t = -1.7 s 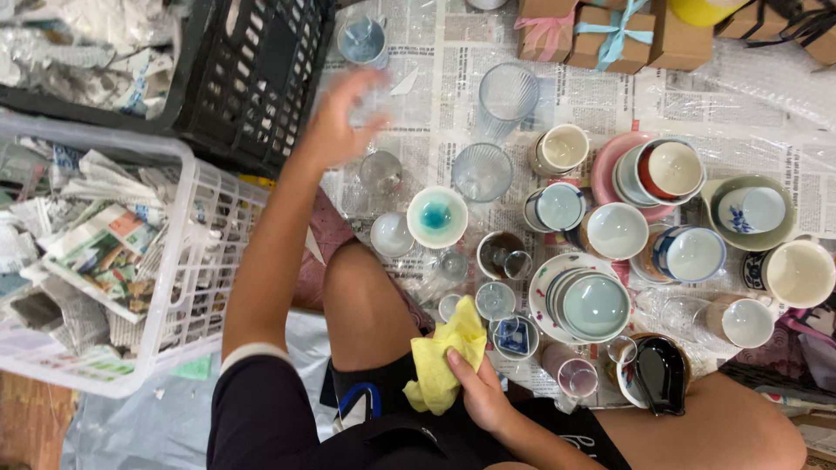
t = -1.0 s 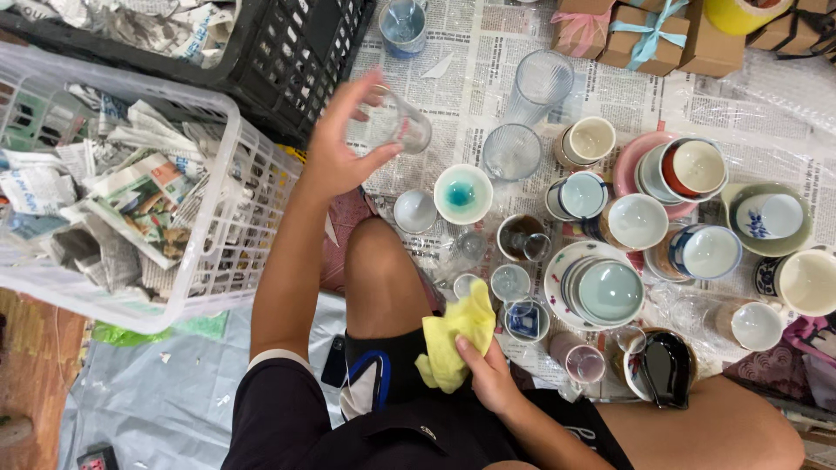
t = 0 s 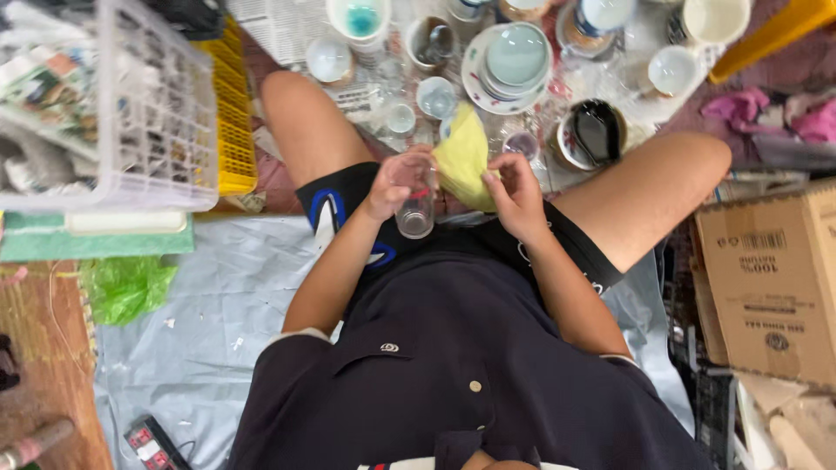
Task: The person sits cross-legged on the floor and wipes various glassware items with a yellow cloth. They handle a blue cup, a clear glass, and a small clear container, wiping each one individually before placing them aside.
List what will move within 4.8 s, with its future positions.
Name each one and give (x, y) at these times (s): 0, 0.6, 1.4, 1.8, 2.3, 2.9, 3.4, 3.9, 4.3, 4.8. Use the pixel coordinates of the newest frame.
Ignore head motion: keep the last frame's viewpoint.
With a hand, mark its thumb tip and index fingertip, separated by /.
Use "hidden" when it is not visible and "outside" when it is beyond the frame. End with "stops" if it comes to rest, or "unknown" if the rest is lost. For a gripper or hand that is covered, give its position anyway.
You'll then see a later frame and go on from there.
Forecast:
yellow cloth: (465, 159) (456, 186) (485, 217) (464, 206) (462, 184) (452, 179) (472, 177) (477, 175) (469, 192) (500, 175)
clear drinking glass with red mark: (415, 198) (417, 203) (478, 203) (449, 184) (433, 168) (413, 168) (435, 169) (438, 165) (432, 176) (457, 181)
left hand: (412, 194)/(436, 165) (408, 188)/(427, 153) (498, 233)/(486, 166) (467, 208)/(471, 164) (452, 184)/(445, 146) (394, 155)/(421, 140) (440, 189)/(437, 143) (400, 155)/(440, 147) (427, 163)/(443, 160) (459, 215)/(468, 157)
right hand: (484, 180)/(492, 167) (470, 195)/(475, 190) (459, 226)/(475, 165) (450, 229)/(457, 189) (454, 207)/(468, 154) (461, 203)/(467, 164) (480, 197)/(493, 168) (489, 195)/(499, 169) (479, 206)/(488, 181) (513, 188)/(516, 162)

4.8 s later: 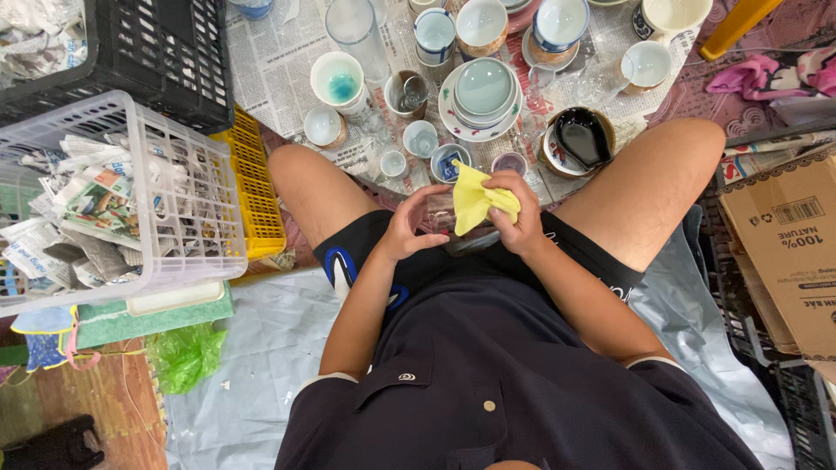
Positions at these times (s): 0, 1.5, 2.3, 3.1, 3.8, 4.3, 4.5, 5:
yellow cloth: (477, 198) (461, 216) (465, 213) (460, 187) (391, 227) (432, 247) (448, 256) (468, 218)
clear drinking glass with red mark: (444, 210) (435, 210) (419, 233) (389, 228) hidden hidden hidden (434, 221)
left hand: (447, 241)/(447, 187) (452, 234)/(445, 196) (410, 239)/(433, 202) (364, 223)/(390, 199) (388, 224)/(421, 196) (448, 247)/(461, 212) (461, 255)/(465, 217) (458, 229)/(449, 191)
right hand: (491, 209)/(490, 184) (443, 257)/(441, 211) (478, 221)/(463, 200) (518, 184)/(520, 190) (443, 257)/(444, 241) (459, 261)/(455, 235) (471, 265)/(480, 246) (475, 229)/(473, 222)

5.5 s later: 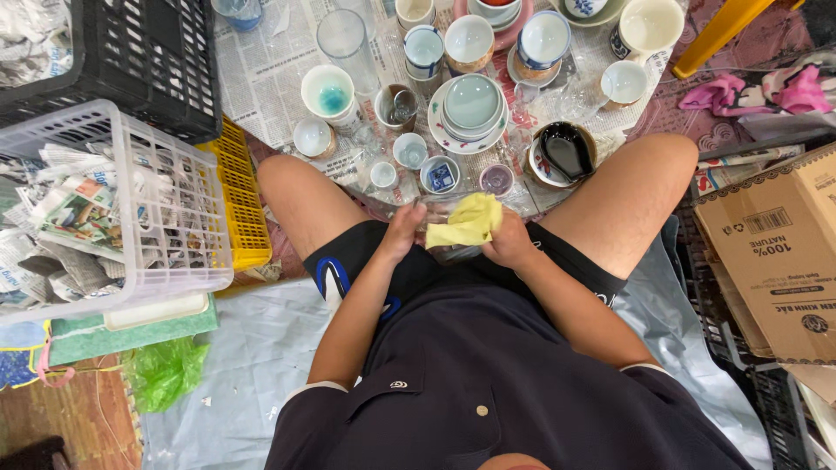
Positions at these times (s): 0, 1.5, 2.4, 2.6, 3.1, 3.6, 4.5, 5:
yellow cloth: (468, 221) (489, 210) (488, 199) (479, 212) (486, 191) (446, 219) (459, 223) (473, 205)
clear drinking glass with red mark: (440, 213) (450, 207) (447, 209) (443, 217) (447, 205) (420, 209) (434, 205) (440, 200)
left hand: (420, 209)/(440, 210) (435, 218)/(442, 196) (410, 200)/(442, 196) (417, 206)/(445, 209) (443, 231)/(435, 188) (411, 214)/(411, 185) (425, 220)/(421, 187) (430, 221)/(423, 185)
right hand: (473, 235)/(463, 221) (481, 214)/(479, 200) (492, 204)/(480, 198) (479, 214)/(475, 202) (493, 200)/(484, 188) (453, 245)/(447, 225) (464, 230)/(455, 213) (477, 214)/(468, 205)

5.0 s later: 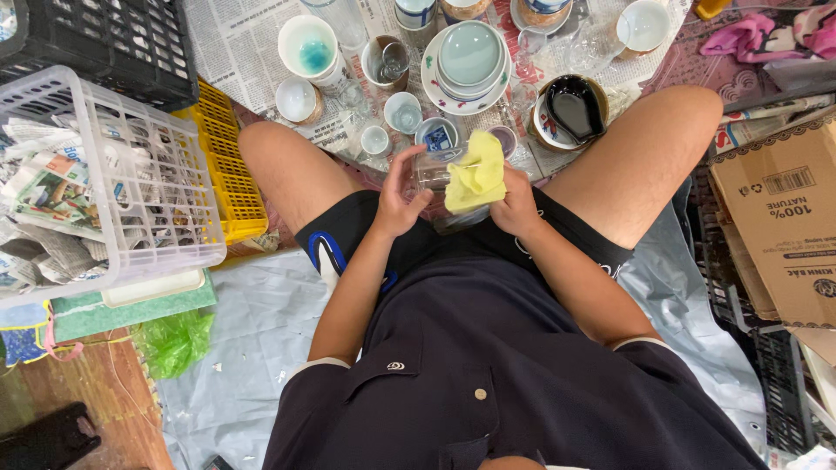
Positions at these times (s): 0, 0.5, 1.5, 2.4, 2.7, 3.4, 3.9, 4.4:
yellow cloth: (475, 174) (464, 205) (491, 196) (491, 213) (469, 206) (447, 197) (405, 188) (456, 195)
clear drinking glass with red mark: (440, 168) (438, 180) (449, 180) (446, 205) (442, 205) hidden hidden (441, 189)
left hand: (429, 192)/(422, 153) (410, 178)/(431, 182) (444, 209)/(436, 159) (438, 226)/(446, 186) (446, 238)/(458, 196) (414, 230)/(451, 182) (411, 164)/(420, 141) (446, 213)/(453, 177)
right hand: (480, 184)/(470, 175) (461, 206)/(460, 186) (474, 195)/(477, 175) (500, 192)/(496, 172) (458, 201)/(512, 162) (459, 198)/(472, 182) (458, 207)/(437, 195) (457, 212)/(491, 162)

